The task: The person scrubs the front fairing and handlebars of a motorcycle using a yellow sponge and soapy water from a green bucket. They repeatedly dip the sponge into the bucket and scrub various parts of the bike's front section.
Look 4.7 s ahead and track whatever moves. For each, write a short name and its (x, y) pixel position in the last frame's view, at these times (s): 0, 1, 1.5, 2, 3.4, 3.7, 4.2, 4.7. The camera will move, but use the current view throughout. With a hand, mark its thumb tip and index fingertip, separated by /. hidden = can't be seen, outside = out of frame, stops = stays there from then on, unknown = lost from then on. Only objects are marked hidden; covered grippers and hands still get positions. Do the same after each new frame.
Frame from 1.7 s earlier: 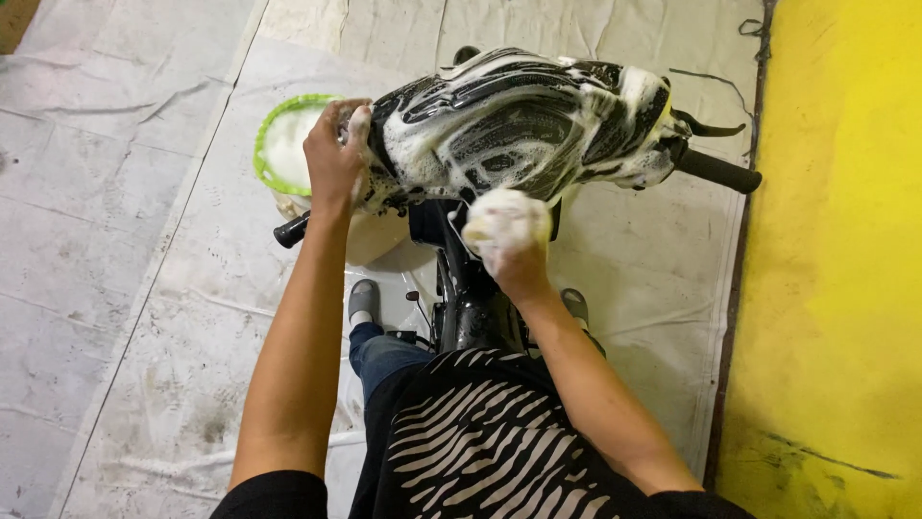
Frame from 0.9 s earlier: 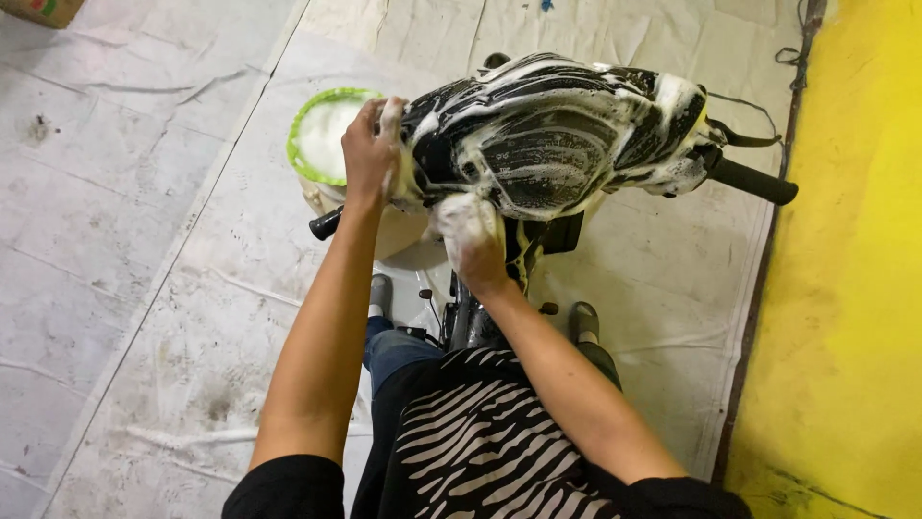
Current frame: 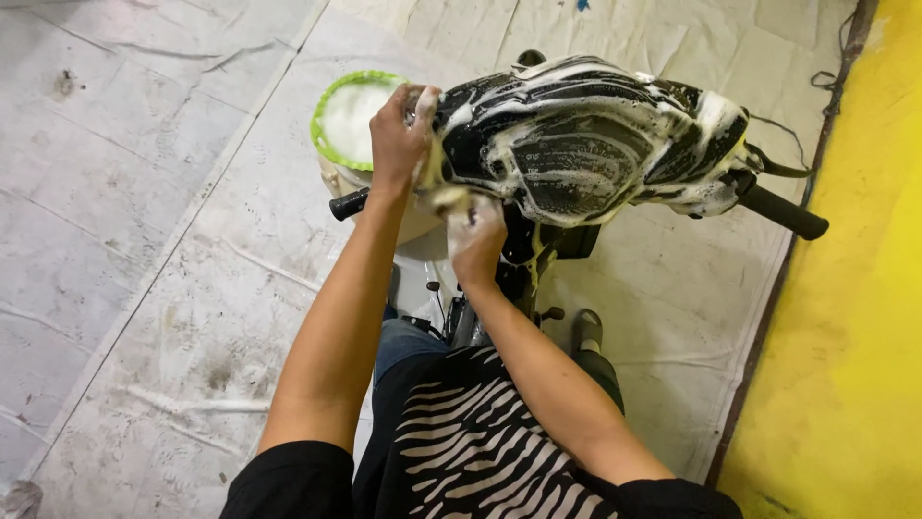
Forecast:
yellow soapy sponge: (460, 206) (608, 135) (475, 133) (468, 161) (724, 101) (651, 95) (544, 62) (472, 135)
left hand: (436, 94)/(435, 94) (412, 80)/(429, 94) (384, 85)/(416, 100) (366, 86)/(413, 100) (450, 110)/(451, 86) (437, 110)/(441, 91) (420, 111)/(434, 96) (407, 110)/(419, 94)
right hand: (460, 212)/(460, 200) (607, 103)/(638, 77) (428, 161)/(417, 129) (431, 171)/(417, 149) (714, 75)/(716, 76) (623, 82)/(625, 67) (564, 64)/(553, 68) (441, 146)/(425, 142)

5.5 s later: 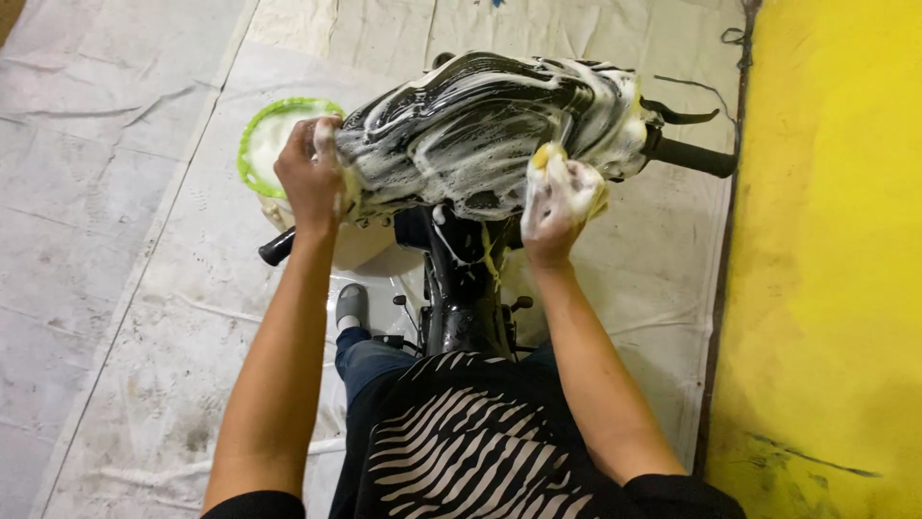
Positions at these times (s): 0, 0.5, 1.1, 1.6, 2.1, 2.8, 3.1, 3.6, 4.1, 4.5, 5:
yellow soapy sponge: (563, 182) (606, 61) (547, 64) (349, 118) (504, 176) (456, 149) (528, 118) (528, 117) (452, 133) (546, 107) (564, 113)
left hand: (328, 119)/(340, 123) (325, 112)/(337, 118) (328, 111)/(338, 112) (299, 121)/(310, 113) (337, 133)/(344, 121) (354, 145)/(354, 123) stops
right hand: (533, 175)/(546, 156) (607, 69)/(613, 49) (522, 61)/(509, 59) (352, 121)/(354, 131) (481, 180)/(458, 165) (419, 127)/(410, 133) (491, 95)/(507, 115) (496, 109)/(506, 113) (397, 124)/(433, 133) (509, 82)/(536, 105) (522, 94)/(546, 119)

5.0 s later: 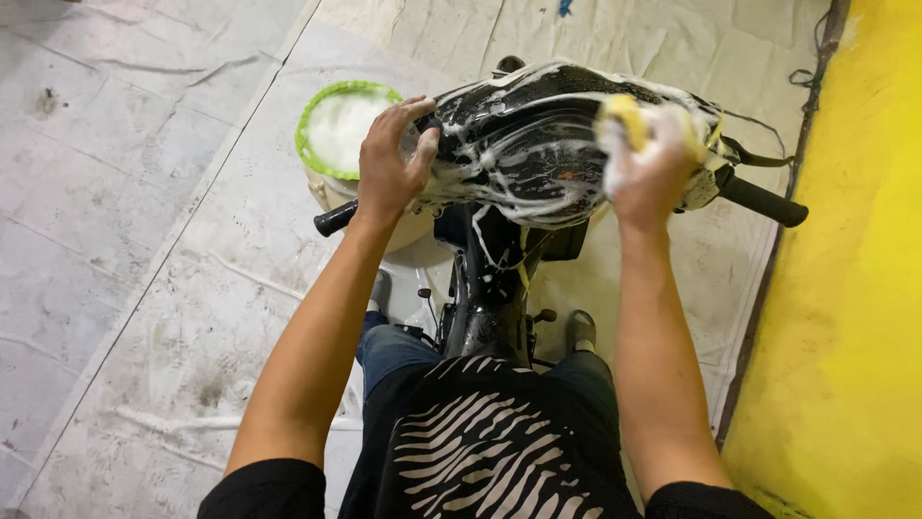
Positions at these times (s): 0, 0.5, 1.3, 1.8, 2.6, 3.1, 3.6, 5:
yellow soapy sponge: (648, 130) (598, 123) (592, 120) (642, 122) (617, 211) (584, 237) (582, 150) (594, 147)
right hand: (609, 105)/(628, 133) (556, 109)/(580, 104) (545, 100)/(574, 124) (594, 103)/(621, 118) (589, 223)/(602, 208) (557, 242)/(566, 231) (557, 143)/(565, 132) (532, 129)/(591, 82)

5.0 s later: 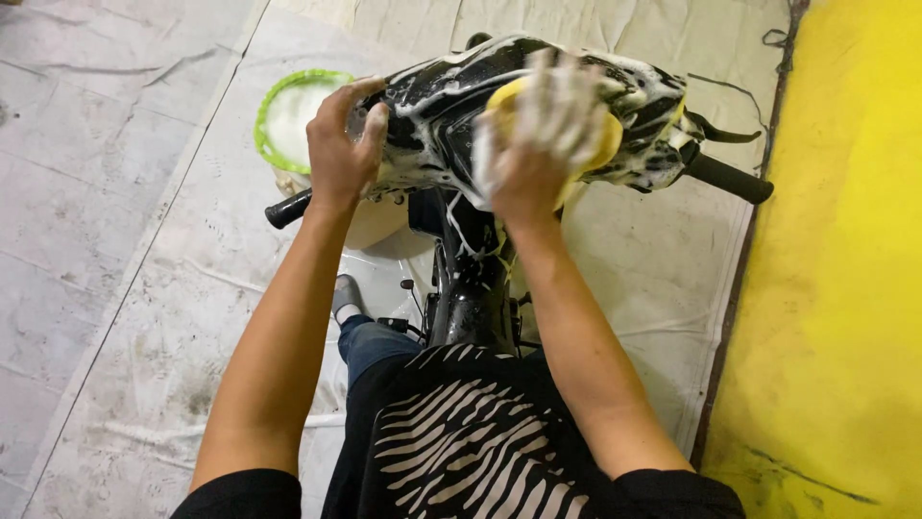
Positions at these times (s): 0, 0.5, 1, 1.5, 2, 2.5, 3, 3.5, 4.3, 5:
yellow soapy sponge: (553, 124) (561, 159) (477, 118) (646, 112) (527, 193) (578, 46) (381, 99) (407, 152) (397, 209) (390, 202)
left hand: (381, 108)/(380, 82) (381, 108)/(381, 82) (381, 113)/(380, 85) (383, 111)/(381, 84) (378, 106)/(379, 86) (381, 105)/(378, 83) (320, 102)/(324, 97) (337, 102)/(363, 107) (351, 98)/(365, 94) (361, 91)/(370, 90)
right hand: (486, 109)/(546, 55) (515, 174)/(540, 160) (411, 159)/(400, 128) (600, 120)/(623, 77) (494, 192)/(510, 159) (548, 39)/(550, 32) (328, 117)/(346, 125) (382, 178)/(387, 174) (358, 203)/(380, 208) (370, 206)/(377, 194)

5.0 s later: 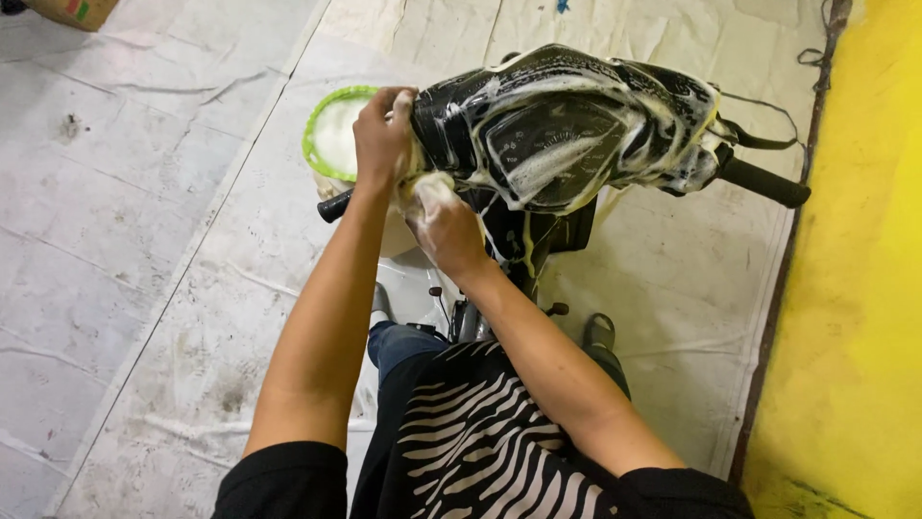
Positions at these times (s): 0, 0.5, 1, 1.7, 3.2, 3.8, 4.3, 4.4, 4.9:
yellow soapy sponge: (429, 196) (475, 205) (541, 165) (555, 42) (452, 123) (663, 59) (399, 107) (410, 107) (467, 208)
left hand: (407, 94)/(415, 94) (434, 159)/(400, 106) (439, 190)/(403, 110) (421, 149)/(391, 101) (378, 112)/(390, 129) (384, 119)/(393, 123) (376, 110)/(390, 123) (369, 112)/(383, 124) (388, 113)/(390, 120)
right hand: (411, 199)/(417, 188) (459, 204)/(454, 200) (517, 161)/(544, 155) (532, 48)/(550, 42) (431, 142)/(417, 116) (648, 59)/(655, 50) (409, 113)/(422, 124) (395, 133)/(411, 143) (437, 214)/(444, 214)

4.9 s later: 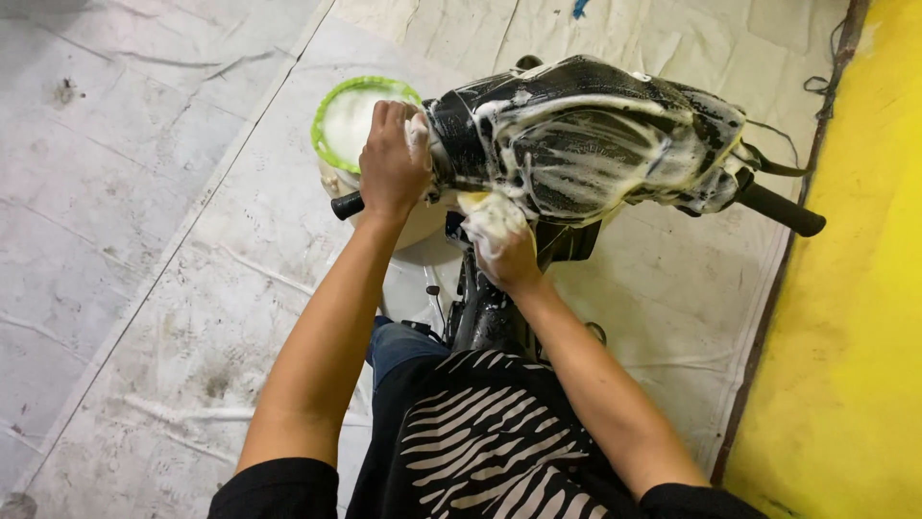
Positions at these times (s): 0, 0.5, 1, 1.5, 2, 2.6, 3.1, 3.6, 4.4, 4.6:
yellow soapy sponge: (490, 216) (507, 117) (656, 89) (638, 202) (660, 169) (523, 185) (489, 209) (477, 211) (465, 215) (456, 211)
left hand: (419, 114)/(419, 120) (424, 109)/(425, 100) (420, 112)/(422, 109) stops
right hand: (458, 220)/(466, 220) (476, 151)/(475, 138) (625, 71)/(626, 80) (635, 190)/(634, 196) (641, 165)/(640, 177) (506, 195)/(505, 191) (504, 208)/(507, 207) (479, 199)/(470, 198) (461, 206)/(460, 198) (443, 223)/(455, 206)

